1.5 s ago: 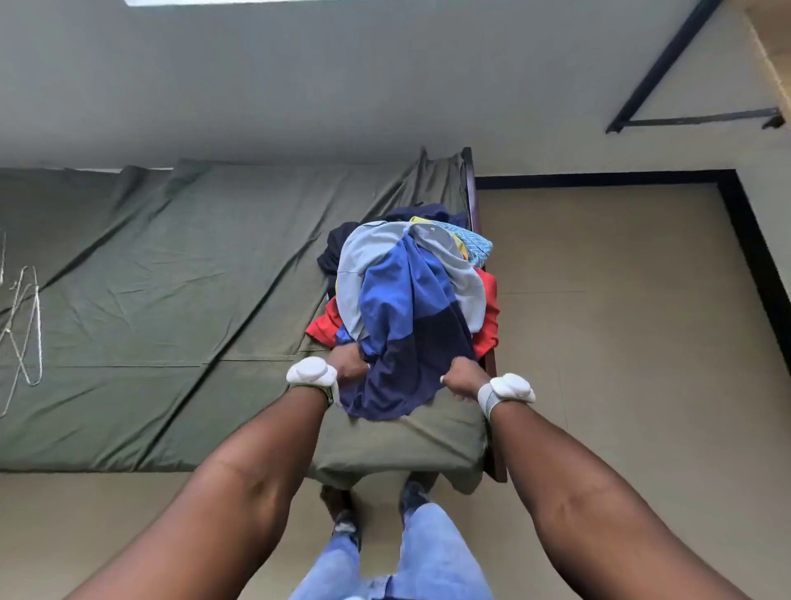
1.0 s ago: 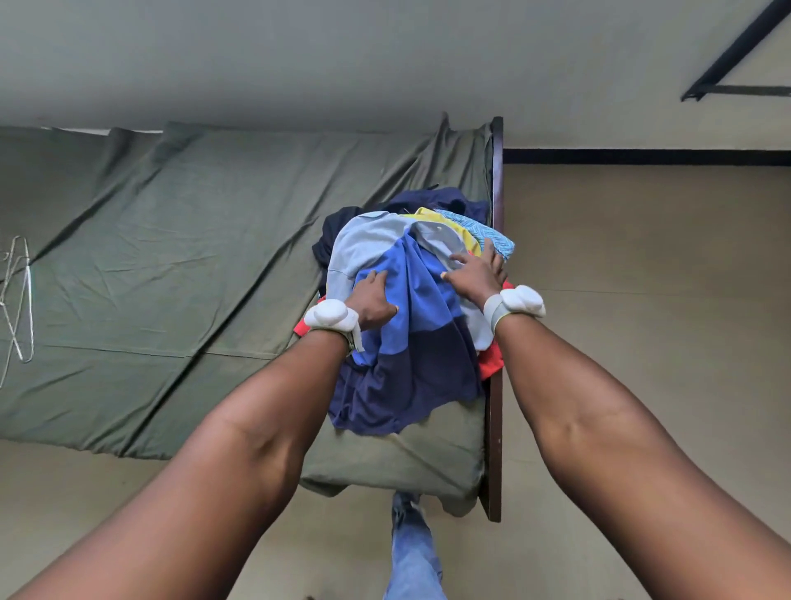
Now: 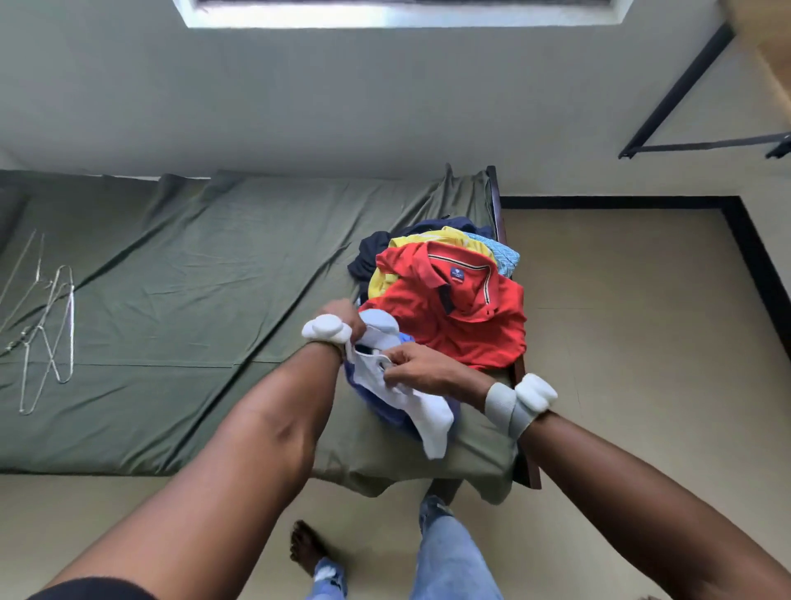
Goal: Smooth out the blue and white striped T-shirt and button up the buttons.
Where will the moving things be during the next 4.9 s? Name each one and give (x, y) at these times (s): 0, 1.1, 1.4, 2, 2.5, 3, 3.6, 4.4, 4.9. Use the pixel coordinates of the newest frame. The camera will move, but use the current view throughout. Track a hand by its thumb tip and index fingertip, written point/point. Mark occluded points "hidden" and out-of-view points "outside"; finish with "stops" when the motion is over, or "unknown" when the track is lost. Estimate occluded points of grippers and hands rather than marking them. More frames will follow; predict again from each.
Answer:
blue and white striped polo shirt: (398, 390) (74, 363) (48, 314) outside outside outside (57, 290) (127, 304) (195, 304)
left hand: (340, 330)/(336, 334) (12, 269)/(34, 275) outside outside outside outside outside (45, 221)/(46, 218) (135, 381)/(113, 379)
right hand: (361, 389)/(380, 396) outside/(13, 247) (115, 228)/(114, 210) outside outside (94, 170)/(91, 174) (153, 223)/(154, 223) (214, 223)/(224, 224) (236, 360)/(271, 357)

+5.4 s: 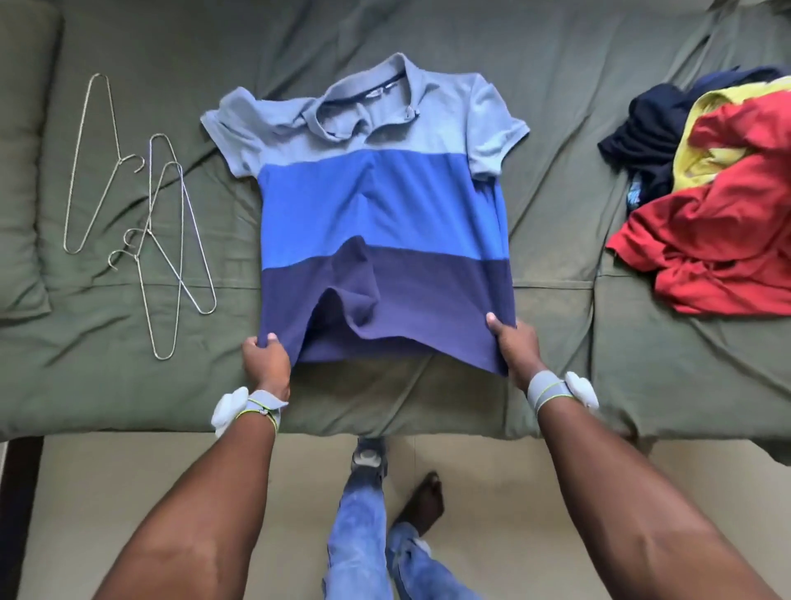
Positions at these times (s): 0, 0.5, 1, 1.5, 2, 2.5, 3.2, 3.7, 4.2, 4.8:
blue and white striped polo shirt: (381, 216) (380, 311) (376, 298) (375, 294) (377, 288) (377, 294) stops
left hand: (271, 350)/(264, 354) (265, 367)/(251, 357) (274, 206)/(259, 196) (271, 180)/(288, 164) (332, 158)/(332, 158) (355, 223)/(361, 214) (364, 209)/(364, 217) (365, 210)/(369, 215) (365, 207)/(370, 216) (362, 218)/(367, 221)
right hand: (485, 329)/(488, 334) (500, 366)/(507, 356) (410, 216)/(435, 199) (416, 187)/(437, 191) (419, 135)/(413, 132) (371, 209)/(381, 220) (378, 219)/(372, 217) (370, 219)/(365, 213) (374, 211)/(371, 210) (370, 217)/(370, 215)

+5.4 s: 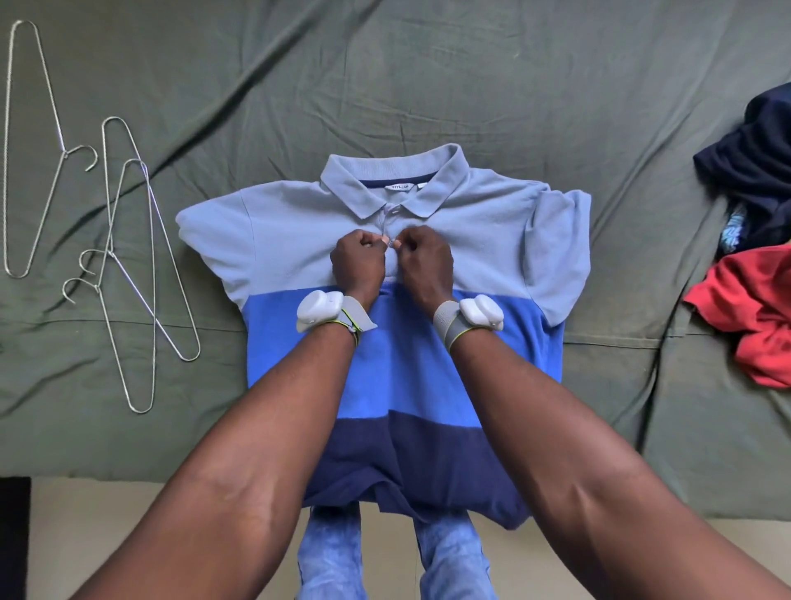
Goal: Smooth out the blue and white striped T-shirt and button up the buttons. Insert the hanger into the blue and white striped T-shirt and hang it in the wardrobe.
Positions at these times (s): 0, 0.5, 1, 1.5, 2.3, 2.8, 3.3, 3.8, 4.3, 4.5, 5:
blue and white striped polo shirt: (398, 349) (396, 348) (396, 350) (394, 348) (396, 350) (395, 349) (398, 350) (401, 352) (401, 357) (388, 361) (379, 358)
silver wire hanger: (127, 287) (127, 287) (127, 287) (127, 287) (127, 287) (127, 287) (127, 287) (127, 287) (127, 287) (127, 287) (41, 299)
left hand: (385, 235)/(383, 246) (385, 200)/(379, 199) (392, 205)/(381, 210) (393, 205)/(391, 209) (387, 210)/(392, 212) (391, 209)/(391, 211) (329, 164)/(320, 149) (279, 223)/(250, 220) (207, 199)/(177, 186) (166, 215)/(155, 209) (106, 333)/(89, 331)
right hand: (405, 245)/(402, 250) (398, 201)/(406, 214) (390, 219)/(394, 230) (395, 226)/(398, 226) (390, 223)/(398, 223) (391, 224)/(396, 230) (452, 207)/(448, 199) (537, 243)/(563, 233) (651, 230)/(660, 220) (492, 271)/(489, 248) (205, 322)/(207, 300)

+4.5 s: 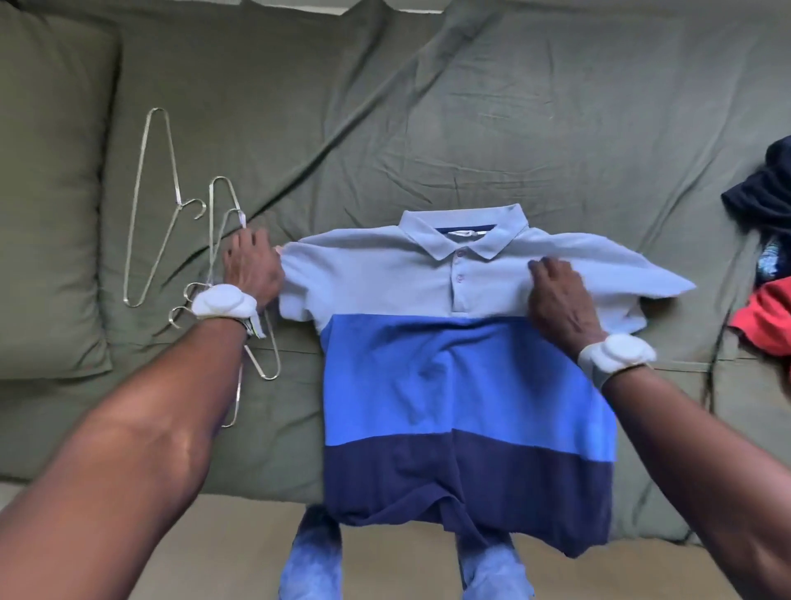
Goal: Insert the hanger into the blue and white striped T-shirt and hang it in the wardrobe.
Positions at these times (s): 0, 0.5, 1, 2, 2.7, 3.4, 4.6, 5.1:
blue and white striped polo shirt: (460, 377) (451, 375) (451, 375) (471, 370) (482, 364) (478, 365) (473, 372) (472, 368)
silver wire hanger: (229, 334) (223, 317) (193, 293) (388, 214) (483, 198) (465, 208) (483, 227) (461, 211)
left hand: (268, 253)/(258, 249) (207, 354)/(192, 353) (167, 337)/(179, 317) (387, 184)/(381, 197) (483, 186)/(471, 193) (436, 209)/(432, 204) (411, 217)/(411, 219) (419, 225)/(413, 208)
right hand: (548, 297)/(544, 277) (295, 343)/(297, 324) (228, 295)/(251, 302) (477, 244)/(477, 251) (520, 184)/(516, 188) (508, 211)/(503, 204) (532, 220)/(527, 230) (465, 208)/(464, 205)

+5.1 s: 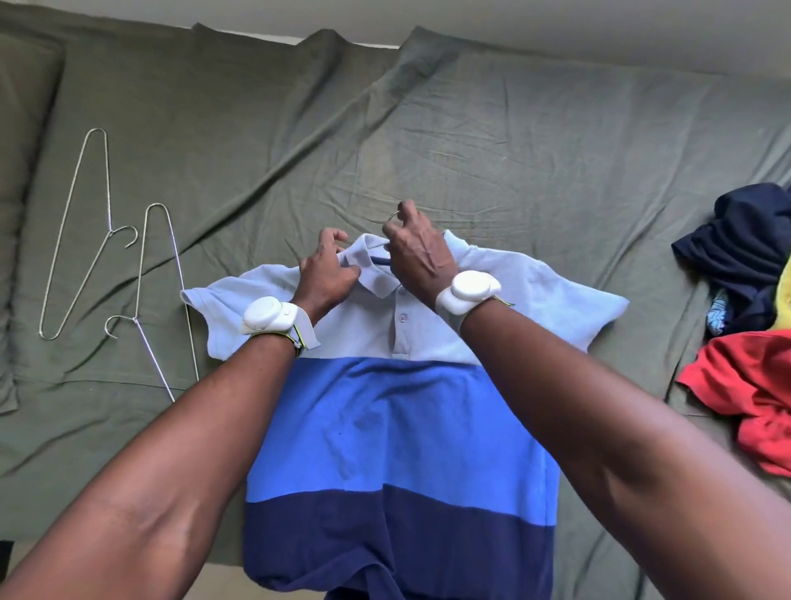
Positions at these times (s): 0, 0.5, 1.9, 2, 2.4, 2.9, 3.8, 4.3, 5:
left hand: (352, 265)/(348, 246) (335, 271)/(335, 264) unknown
right hand: (401, 250)/(400, 246) (446, 283)/(447, 276) unknown

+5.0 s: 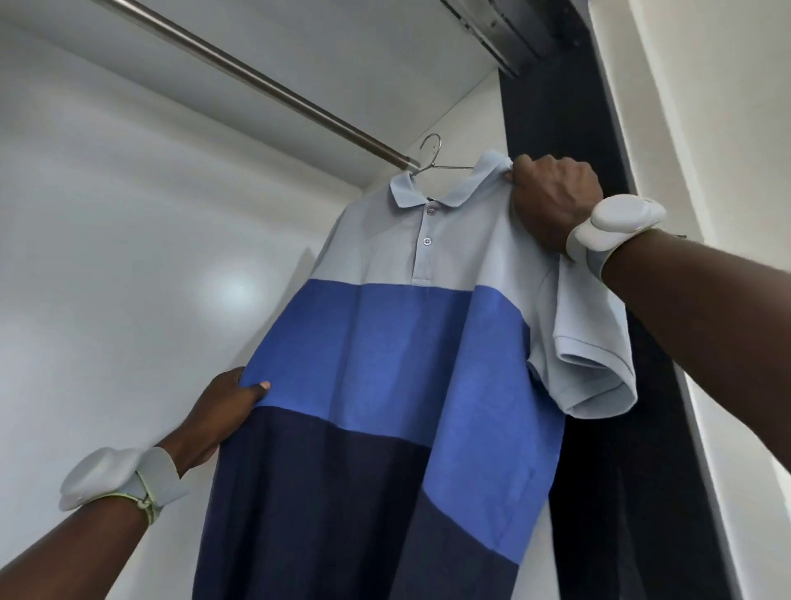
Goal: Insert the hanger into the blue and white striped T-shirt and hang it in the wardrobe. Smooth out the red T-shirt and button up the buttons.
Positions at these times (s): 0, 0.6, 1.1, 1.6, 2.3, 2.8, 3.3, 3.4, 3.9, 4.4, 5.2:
blue and white striped polo shirt: (395, 365) (360, 325) (349, 330) (356, 340) (370, 353) (393, 524) hidden hidden hidden hidden hidden
silver wire hanger: (431, 178) (405, 179) (396, 189) (392, 193) hidden hidden hidden hidden hidden hidden hidden
left hand: (264, 378)/(268, 377) (239, 328)/(238, 335) (235, 331)/(233, 341) (250, 400)/(245, 398) (267, 593)/outside outside unknown
right hand: (518, 168)/(531, 173) (467, 186)/(465, 188) (448, 183)/(453, 184) (413, 277)/(456, 279) (441, 595)/outside outside unknown

